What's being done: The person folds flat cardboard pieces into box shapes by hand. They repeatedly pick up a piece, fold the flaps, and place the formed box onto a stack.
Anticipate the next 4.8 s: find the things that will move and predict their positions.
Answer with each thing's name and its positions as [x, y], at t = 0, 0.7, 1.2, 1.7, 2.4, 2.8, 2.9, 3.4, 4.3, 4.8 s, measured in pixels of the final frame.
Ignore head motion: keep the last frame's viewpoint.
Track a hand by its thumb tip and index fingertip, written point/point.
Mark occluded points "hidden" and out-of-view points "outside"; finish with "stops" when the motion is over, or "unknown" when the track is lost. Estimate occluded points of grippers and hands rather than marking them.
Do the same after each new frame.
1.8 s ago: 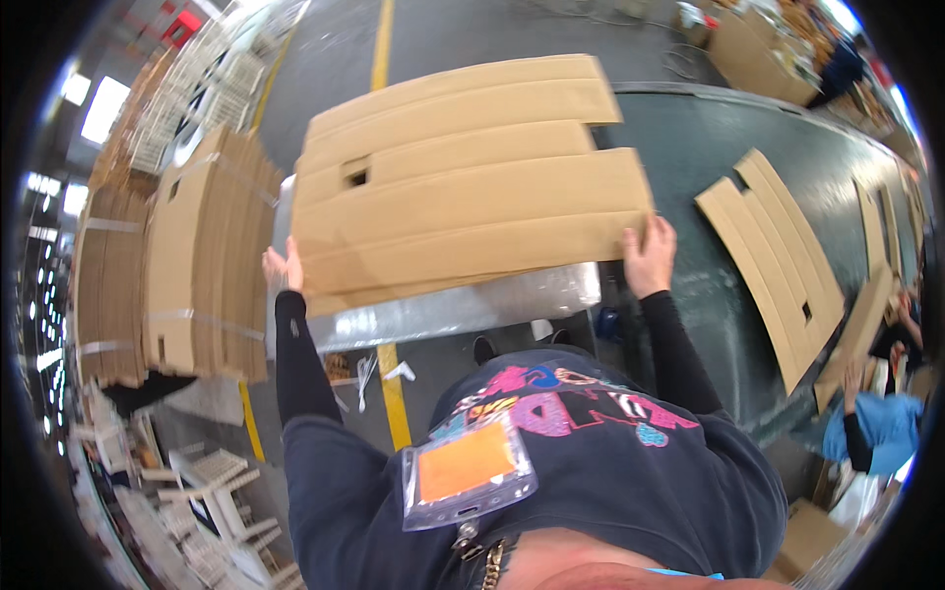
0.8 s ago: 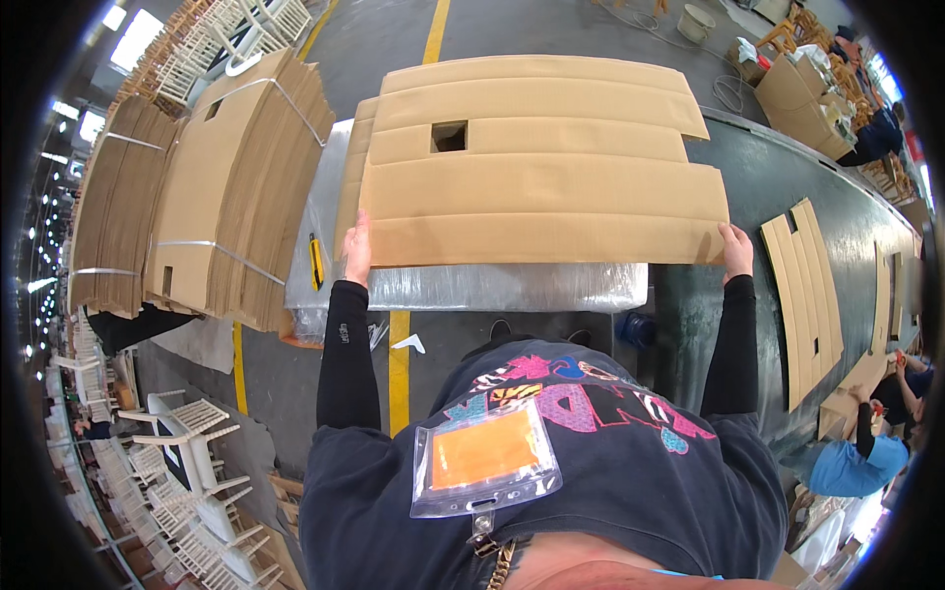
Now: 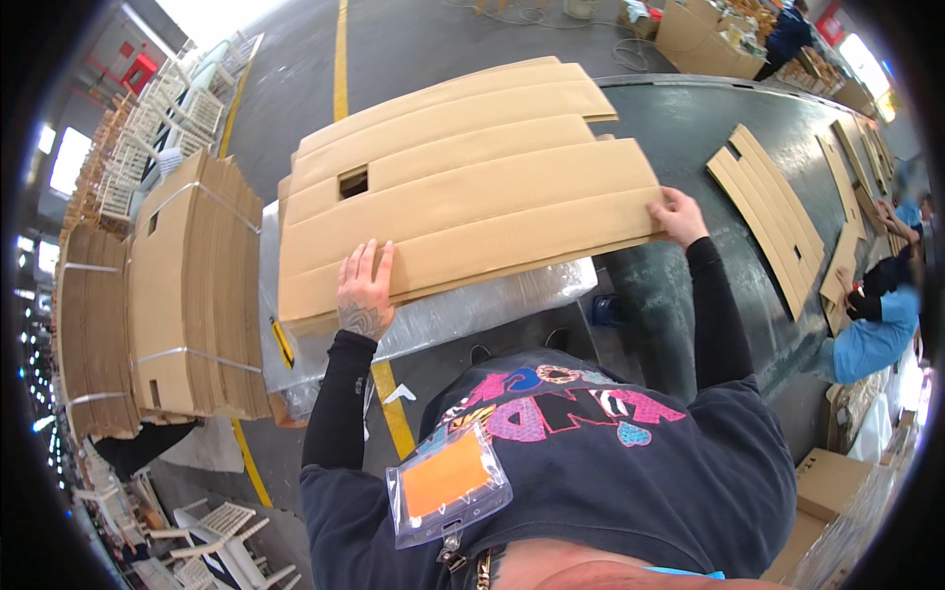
flat brown die-cut cardboard sheets: [472, 184] [485, 202] [474, 196] [456, 217] [437, 232] [441, 218] [445, 218] [441, 217] [465, 217] [731, 217]
left hand: [387, 292]/[393, 239] [405, 296]/[409, 255] [409, 300]/[413, 295] [420, 341]/[422, 333] [422, 345]/[424, 329] [391, 300]/[397, 282] [388, 312]/[398, 294] [424, 334]/[433, 302] [366, 183]/[349, 147] [303, 242]/[280, 257]
right hand: [649, 201]/[654, 189] [591, 256]/[599, 210] [578, 252]/[559, 246] [406, 238]/[388, 212] [400, 212]/[386, 190] [403, 226]/[388, 204] [400, 224]/[384, 199] [462, 164]/[456, 136] [457, 149]/[465, 135] [804, 212]/[806, 221]

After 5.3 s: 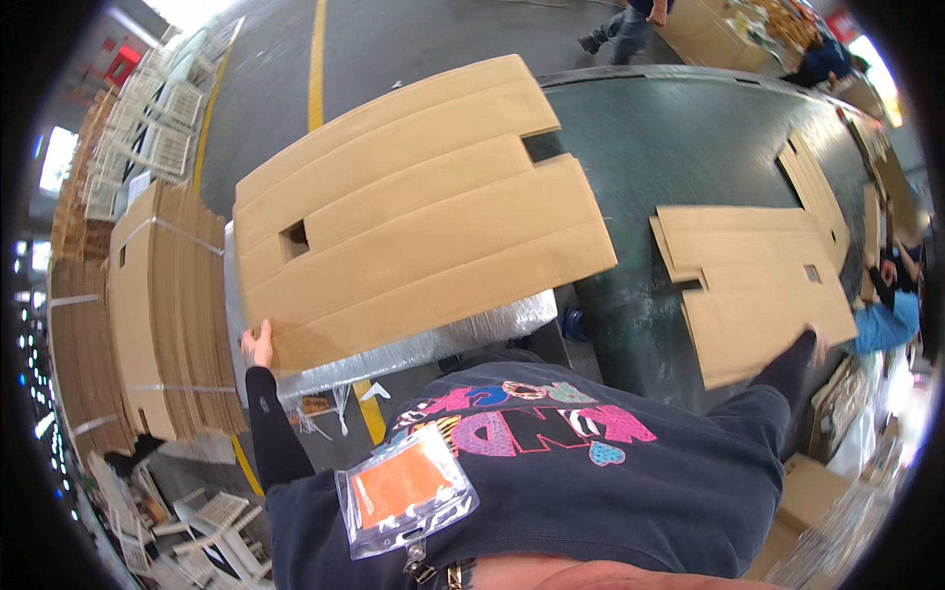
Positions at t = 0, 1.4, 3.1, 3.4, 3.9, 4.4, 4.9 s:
flat brown die-cut cardboard sheets: [756, 288] [770, 254] stops
flat brown die-cut cardboard sheets: [421, 221] [431, 214] [409, 256] [418, 262] [421, 263] [424, 269] [429, 264]
left hand: [273, 290]/[248, 302] [330, 333]/[334, 295] [368, 376]/[373, 363] [367, 337]/[384, 318] [386, 177]/[365, 152] [377, 184]/[363, 166] [383, 177]/[381, 153]
right hand: [810, 317]/[809, 322] [545, 308]/[546, 255] [366, 252]/[357, 235] [370, 239]/[357, 214] [374, 222]/[369, 201] stops

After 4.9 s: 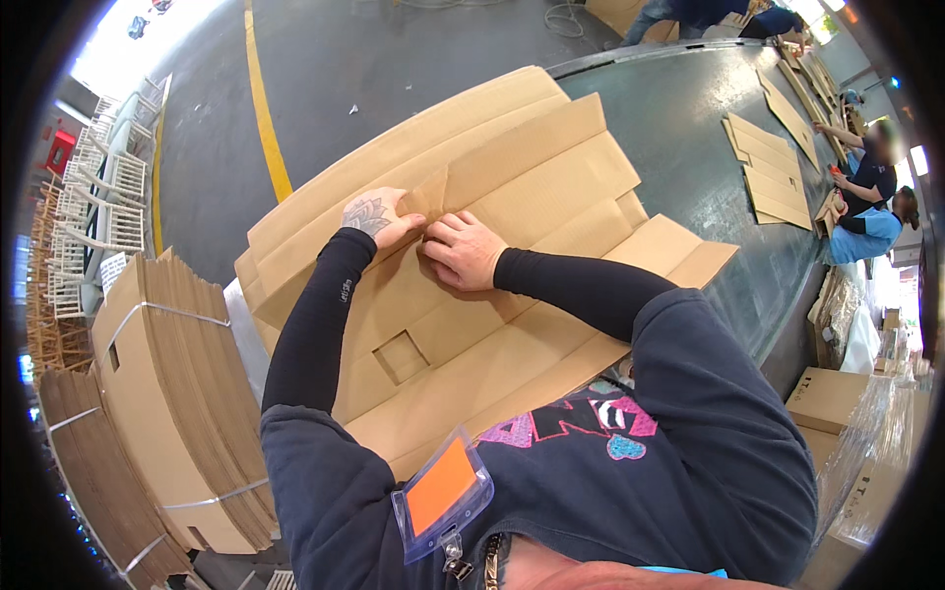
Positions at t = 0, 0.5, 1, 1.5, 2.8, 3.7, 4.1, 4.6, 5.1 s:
flat brown die-cut cardboard sheets: [480, 295] [470, 304] [474, 314] [485, 316] [813, 216] stops
flat brown die-cut cardboard sheets: [421, 147] [421, 147] [421, 147] [421, 147] [543, 227] [486, 313] [514, 312] [527, 314] [519, 335]
left hand: [423, 219]/[405, 196] [431, 224]/[411, 204] [453, 273]/[443, 266] [471, 258]/[453, 252] [315, 370]/[314, 394] [329, 413]/[309, 417] [426, 409]/[431, 372] [426, 422]/[442, 392] [490, 424]/[491, 413]
right hand: [437, 267]/[427, 250] [480, 271]/[461, 249] [494, 339]/[473, 302] [520, 218]/[496, 177] [644, 247]/[653, 219] [690, 209]/[687, 214] [684, 232]/[695, 216] [622, 308]/[599, 296] [481, 325]/[461, 291]

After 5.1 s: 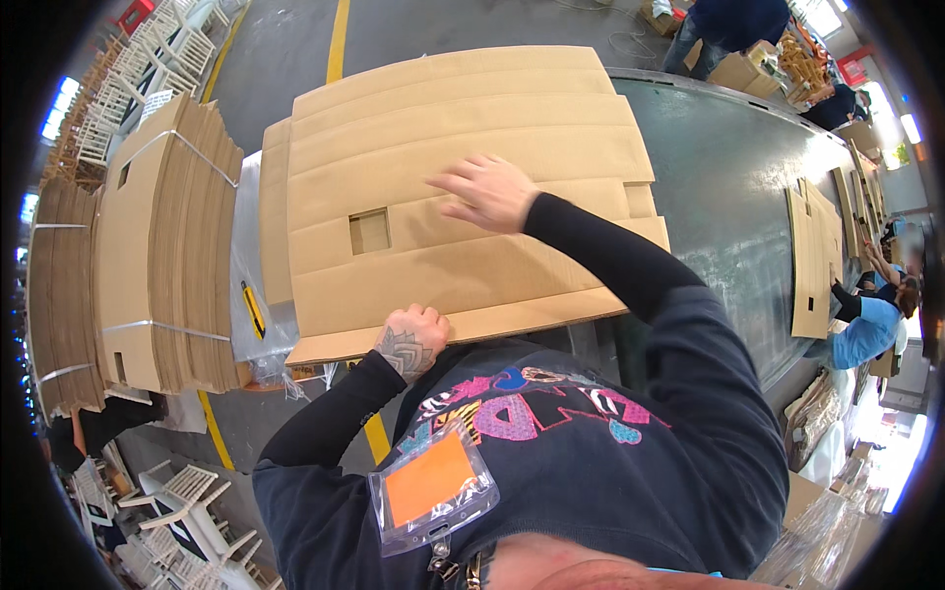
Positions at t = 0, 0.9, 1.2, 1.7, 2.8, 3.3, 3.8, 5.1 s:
flat brown die-cut cardboard sheets: [472, 221] [459, 243] [457, 233] [475, 244] [508, 251] [525, 223] [728, 185] [829, 253]
thick bunch of brown die-cut cardboard sheets: hidden [457, 101] [457, 101] [457, 101] [457, 101] [457, 101] [456, 169] [475, 173]
left hand: [427, 343]/[431, 332] [429, 375]/[435, 357] [413, 354]/[420, 335] [446, 159]/[428, 135] [446, 193]/[448, 188] [458, 156]/[455, 135] [366, 123]/[339, 95] [305, 239]/[308, 247]
right hand: [448, 231]/[442, 197] [409, 227]/[391, 194] [415, 229]/[399, 196] [466, 234]/[455, 194] [476, 246]/[468, 200] [510, 144]/[525, 121] [822, 246]/[811, 249] [645, 182]/[652, 183]

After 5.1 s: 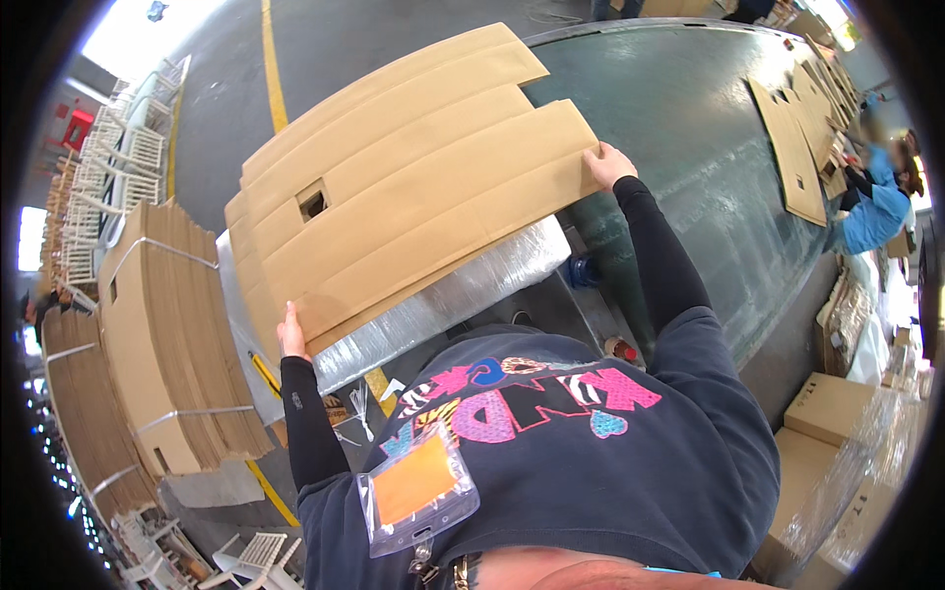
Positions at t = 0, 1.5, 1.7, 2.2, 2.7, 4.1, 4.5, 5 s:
thick bunch of brown die-cut cardboard sheets: [421, 192] [422, 192] [422, 210] [386, 157] [395, 161] [430, 223] [442, 226] [431, 224]
left hand: [287, 299]/[294, 304] [301, 306]/[291, 336] [286, 327]/[288, 339] [251, 322]/[246, 315] [283, 303]/[258, 293] [411, 326]/[414, 294] [408, 332]/[403, 309] [399, 347]/[400, 317]
right hand: [581, 149]/[591, 146] [576, 143]/[585, 142] [567, 140]/[581, 142] [579, 92]/[572, 98] [570, 120]/[565, 106] [557, 223]/[576, 168] [539, 269]/[517, 246] [550, 263]/[520, 249]

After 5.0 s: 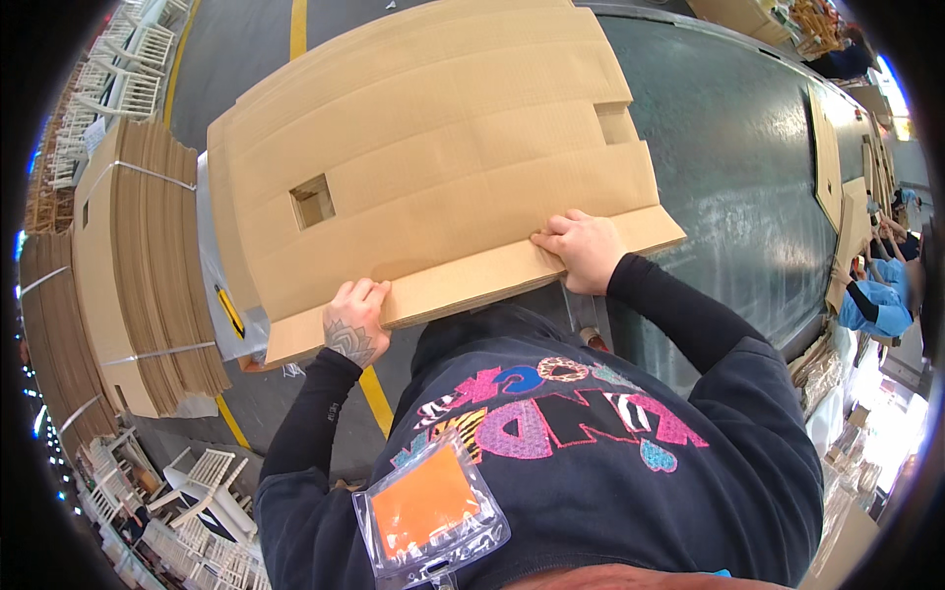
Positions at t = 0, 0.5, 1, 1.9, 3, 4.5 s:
thick bunch of brown die-cut cardboard sheets: [440, 180] [434, 184] [431, 215] [424, 202] [438, 179] [436, 186]
left hand: [375, 319]/[382, 285] [421, 297]/[418, 275] [451, 337]/[446, 325] [437, 324]/[433, 304] [402, 91]/[370, 68] [415, 105]/[386, 90]
right hand: [568, 264]/[539, 237] [564, 275]/[543, 250] [374, 227]/[353, 191] [372, 195]/[358, 176] [385, 184]/[393, 173] [399, 157]/[413, 149]

